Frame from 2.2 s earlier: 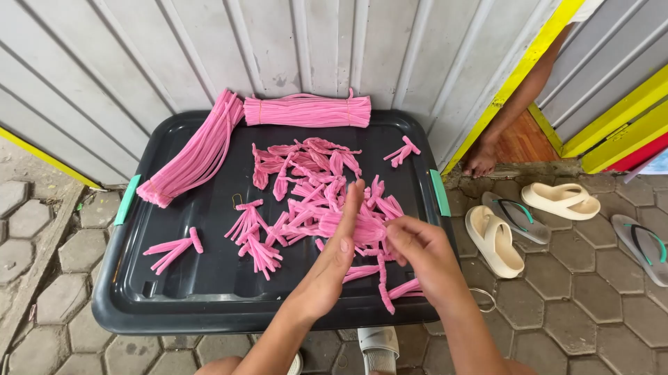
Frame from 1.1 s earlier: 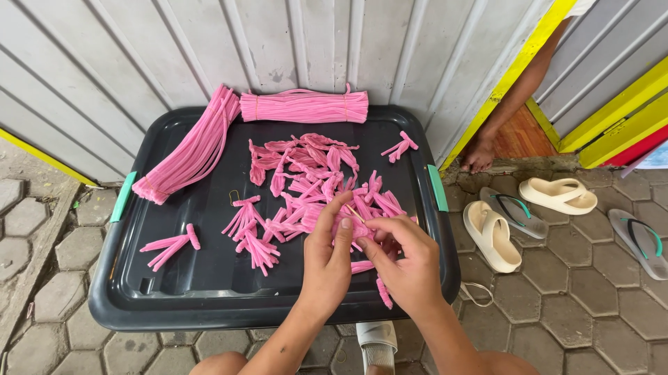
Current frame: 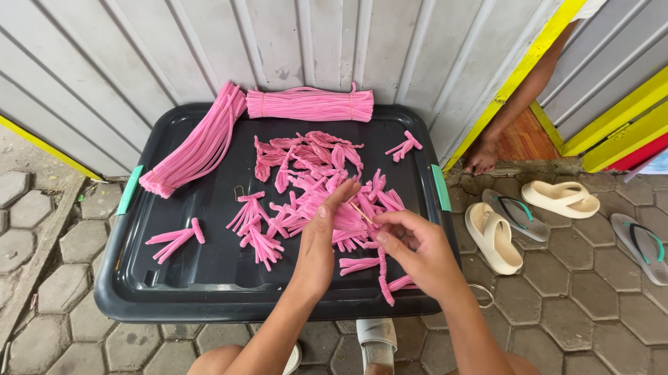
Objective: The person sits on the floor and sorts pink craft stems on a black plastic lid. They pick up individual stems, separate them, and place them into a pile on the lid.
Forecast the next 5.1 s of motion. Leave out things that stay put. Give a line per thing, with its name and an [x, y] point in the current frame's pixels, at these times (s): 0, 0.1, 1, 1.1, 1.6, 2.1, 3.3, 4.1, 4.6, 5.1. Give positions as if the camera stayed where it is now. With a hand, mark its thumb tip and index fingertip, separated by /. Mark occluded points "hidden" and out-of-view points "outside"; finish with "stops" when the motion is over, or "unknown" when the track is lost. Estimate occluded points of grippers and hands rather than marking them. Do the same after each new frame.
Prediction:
pink pipe-cleaner petal: [350, 220] [353, 222] [361, 262] [365, 271] [384, 305] [413, 247] [344, 229] [341, 228] [338, 212] [344, 238]
left hand: [322, 207]/[354, 182] [331, 210]/[358, 182] [345, 228]/[396, 286] [354, 241]/[400, 298] [367, 268]/[415, 338] [402, 288]/[404, 226] [364, 226]/[359, 224] [359, 227]/[355, 223] [358, 209]/[361, 210] [356, 261]/[355, 262]
right hand: [377, 234]/[373, 221] [372, 238]/[369, 224] [381, 247]/[376, 246] [380, 248]/[372, 245] [386, 274]/[380, 278] [434, 220]/[424, 223] [392, 229]/[391, 223] [360, 237]/[358, 232] [366, 229]/[366, 228] [367, 251]/[365, 258]

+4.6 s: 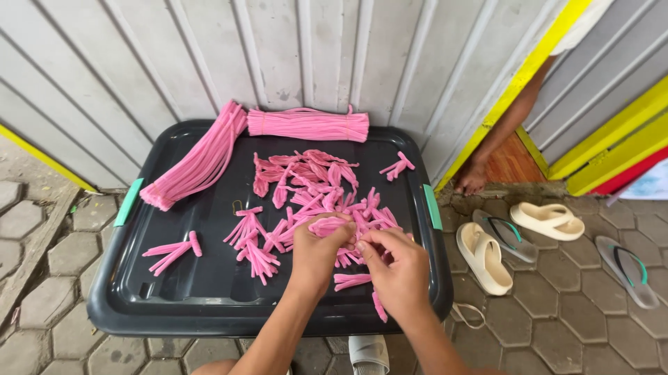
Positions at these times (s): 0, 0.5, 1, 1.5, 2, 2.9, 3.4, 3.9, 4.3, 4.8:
pink pipe-cleaner petal: [334, 227] [339, 253] [362, 258] [352, 270] [352, 245] [348, 235] [351, 233] [344, 237] [348, 254] [354, 249]
left hand: [353, 225]/[356, 225] [351, 274]/[350, 275] [358, 248]/[365, 239] [375, 265]/[373, 260] [355, 241]/[358, 229] [340, 218]/[349, 234] [335, 215]/[339, 232] [336, 218]/[336, 238] [332, 226]/[338, 248] [348, 226]/[350, 246]
right hand: [361, 244]/[361, 243] [361, 266]/[359, 273] [370, 244]/[365, 242] [376, 266]/[367, 248] [376, 251]/[377, 248] [362, 250]/[357, 241] [373, 243]/[372, 231] [359, 255]/[355, 246] [358, 284]/[351, 277] [361, 273]/[360, 268]

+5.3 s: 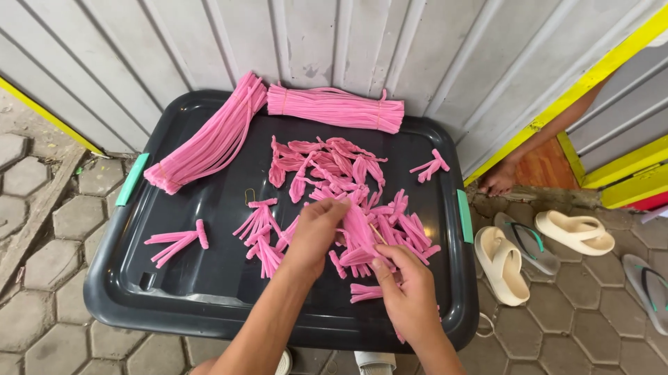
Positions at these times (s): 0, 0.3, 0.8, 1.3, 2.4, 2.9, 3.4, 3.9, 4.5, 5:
pink pipe-cleaner petal: [355, 222] [311, 187] [353, 183] stops
fan-shaped bunch of pink pipe cleaners: [358, 256] [358, 256] [358, 253] [384, 269] [406, 248] [392, 229] [400, 235] [401, 239] [385, 226] [399, 236]
left hand: [348, 200]/[351, 217] [284, 187]/[287, 186] [294, 165]/[319, 155] [352, 258]/[387, 249] [393, 250]/[388, 256] [375, 228]/[371, 242] [382, 234]/[375, 249] [379, 235]/[372, 250] [370, 224]/[366, 242] [382, 232]/[386, 246]
right hand: [376, 260]/[371, 247] [378, 283]/[377, 275] [356, 266]/[349, 235] [400, 269]/[391, 257] [423, 245]/[413, 243] [421, 244]/[411, 244] [406, 251]/[404, 247] [400, 257]/[403, 259] [416, 250]/[416, 247] [424, 248]/[424, 244]

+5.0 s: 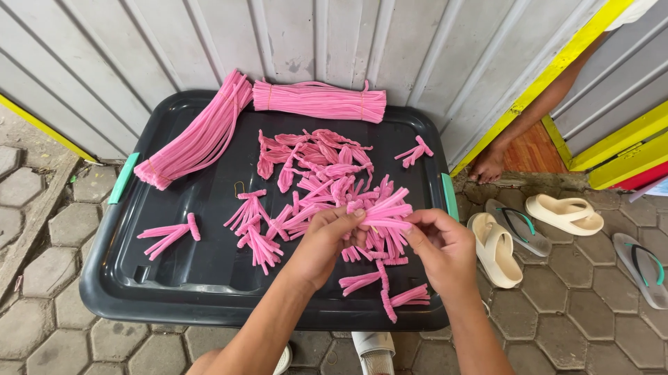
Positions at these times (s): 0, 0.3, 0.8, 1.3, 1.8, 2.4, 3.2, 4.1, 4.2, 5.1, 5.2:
fan-shaped bunch of pink pipe cleaners: [380, 214] [386, 223] [382, 217] [374, 210] [356, 194] [377, 204] [386, 210] [388, 244] [386, 245] [391, 282] [385, 283]
left hand: [363, 211]/[368, 225] [375, 220]/[375, 235] [368, 222]/[367, 232] [363, 215]/[362, 226] [346, 199]/[350, 207] [369, 213]/[370, 228] [373, 208]/[374, 229] [369, 249]/[366, 272] [366, 248]/[363, 270] [377, 273]/[346, 299] [373, 273]/[340, 297]
right hand: [404, 224]/[404, 221] [412, 220]/[411, 216] [411, 222]/[409, 213] [398, 226]/[399, 228] [376, 236]/[372, 241] [380, 226]/[380, 213] [398, 242]/[399, 252] [421, 282]/[413, 301] [420, 281]/[411, 299] [406, 277]/[394, 276] [407, 272]/[398, 277]

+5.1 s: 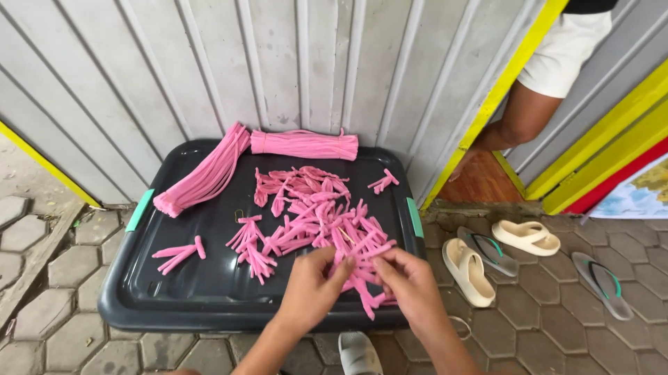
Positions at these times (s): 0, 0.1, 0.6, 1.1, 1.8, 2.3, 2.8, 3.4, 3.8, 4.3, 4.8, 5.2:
fan-shaped bunch of pink pipe cleaners: [363, 266] [359, 267] [362, 275] [367, 288] [361, 288] [353, 279] [353, 276] [351, 292] [351, 292] [352, 278] [313, 245] [326, 223]
left hand: [352, 259]/[328, 280] [349, 260]/[324, 280] [351, 266]/[339, 287] [362, 280]/[349, 294] [354, 284]/[340, 298] [346, 275]/[335, 292] [341, 274]/[331, 287] [347, 294]/[332, 300] [346, 292]/[328, 295] [355, 273]/[354, 273] [306, 234]/[308, 236] [313, 228]/[313, 226]
right hand: [374, 262]/[365, 263] [375, 259]/[370, 265] [382, 254]/[380, 249] [377, 257]/[375, 257] [382, 254]/[377, 261] [371, 257]/[369, 269] [379, 254]/[377, 262] [351, 280]/[350, 274] [350, 278]/[352, 277] [366, 270]/[373, 279] [402, 258]/[403, 274] [366, 281]/[366, 294]

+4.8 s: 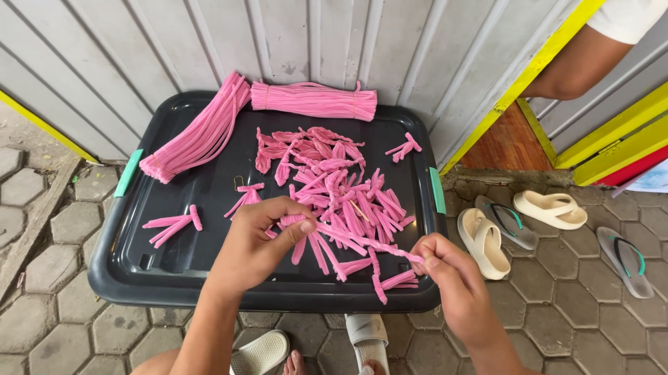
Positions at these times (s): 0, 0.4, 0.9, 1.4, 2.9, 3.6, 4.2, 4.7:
fan-shaped bunch of pink pipe cleaners: [322, 234] [338, 207] [367, 240] [360, 238] [279, 178] [294, 186] [371, 246] [357, 226]
left hand: [313, 223]/[315, 223] [322, 213]/[322, 210] [372, 259]/[371, 267] [364, 251]/[368, 261] [288, 182]/[300, 191] [303, 193]/[309, 201] [381, 263]/[375, 269] [350, 225]/[357, 243]
right hand: [429, 253]/[429, 273] [384, 277]/[382, 292] [383, 260]/[376, 256] [371, 268]/[370, 262] [313, 311]/[321, 316] [326, 301]/[347, 320] [462, 220]/[468, 243] [368, 243]/[368, 247]

